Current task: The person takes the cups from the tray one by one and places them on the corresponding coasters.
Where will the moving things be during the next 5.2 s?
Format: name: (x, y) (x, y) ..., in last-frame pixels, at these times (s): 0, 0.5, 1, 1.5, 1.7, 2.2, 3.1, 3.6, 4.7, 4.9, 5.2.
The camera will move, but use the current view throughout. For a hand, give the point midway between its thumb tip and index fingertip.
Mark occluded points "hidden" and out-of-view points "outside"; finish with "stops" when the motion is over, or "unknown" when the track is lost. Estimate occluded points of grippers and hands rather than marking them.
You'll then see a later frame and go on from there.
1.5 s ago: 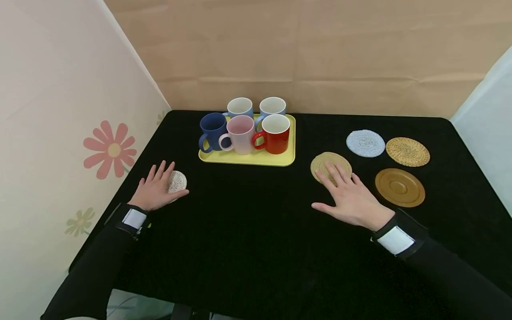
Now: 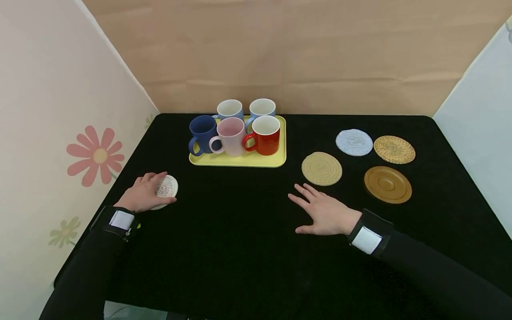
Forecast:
white speckled woven coaster: (159, 192) (162, 191) (173, 189) (184, 189) (187, 190) stops
left hand: (171, 186) (174, 185) (185, 184) (197, 185) (200, 186) (201, 188) (242, 197) (244, 201) (244, 200) unknown

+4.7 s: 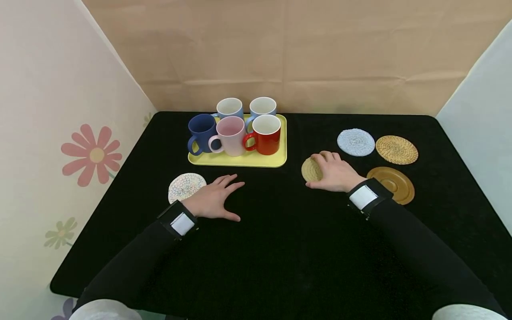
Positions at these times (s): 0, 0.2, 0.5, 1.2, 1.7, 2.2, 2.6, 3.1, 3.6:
tan woven coaster: (322, 171) (321, 172) (317, 176) (304, 188) (296, 193) (287, 197) stops
right hand: (314, 170) (313, 173) (310, 176) (296, 189) (287, 195) (278, 200) (278, 201) (287, 201) (318, 201)

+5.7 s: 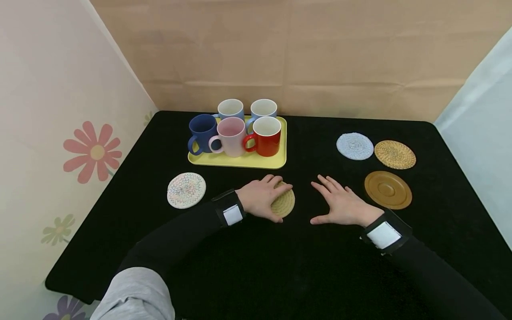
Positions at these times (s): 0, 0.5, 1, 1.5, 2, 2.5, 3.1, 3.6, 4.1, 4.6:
tan woven coaster: (274, 198) (263, 200) (253, 201) (253, 201) (241, 198) (235, 194) stops
left hand: (293, 204) (281, 205) (267, 207) (267, 206) (254, 202) (249, 197) (247, 194) stops

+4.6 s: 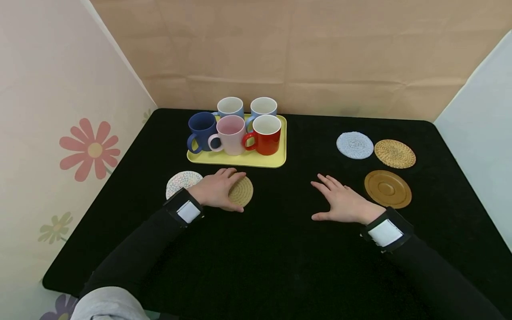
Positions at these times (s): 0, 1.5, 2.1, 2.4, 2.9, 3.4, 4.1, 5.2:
brown wooden coaster: (388, 189) (388, 189) (372, 188) (363, 189) (343, 190) (324, 194) (314, 196) (314, 196)
left hand: (247, 192) (276, 203) (276, 203) unknown
right hand: (317, 201) (380, 187) (365, 186) (355, 186) (335, 190) (317, 196) (308, 198) unknown

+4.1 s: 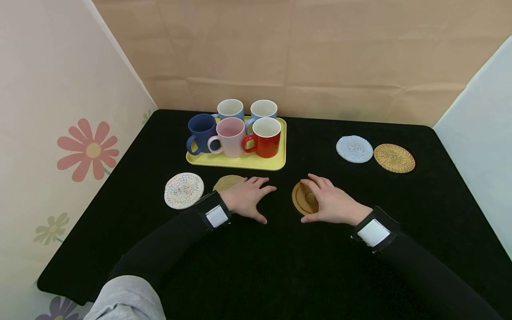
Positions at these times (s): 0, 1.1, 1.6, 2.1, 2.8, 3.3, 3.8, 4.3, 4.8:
brown wooden coaster: (314, 199) (314, 199) (312, 200) (302, 202) (287, 200) (284, 200) stops
left hand: (276, 206) (331, 204) (328, 207) (319, 208) (303, 206) (299, 205) unknown

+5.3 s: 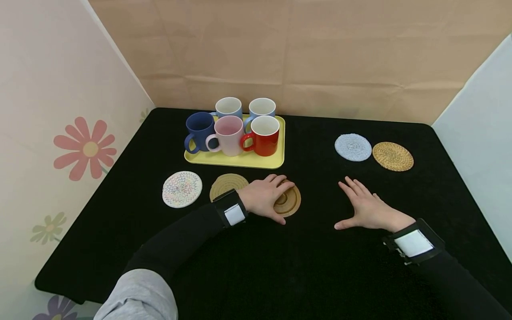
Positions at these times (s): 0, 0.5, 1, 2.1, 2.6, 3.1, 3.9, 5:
light blue woven coaster: (353, 148) (353, 148) (353, 148) (353, 148) (352, 147) (352, 147) (351, 150) (346, 166)
left hand: (295, 204) (293, 189) (280, 181) (317, 168) stops

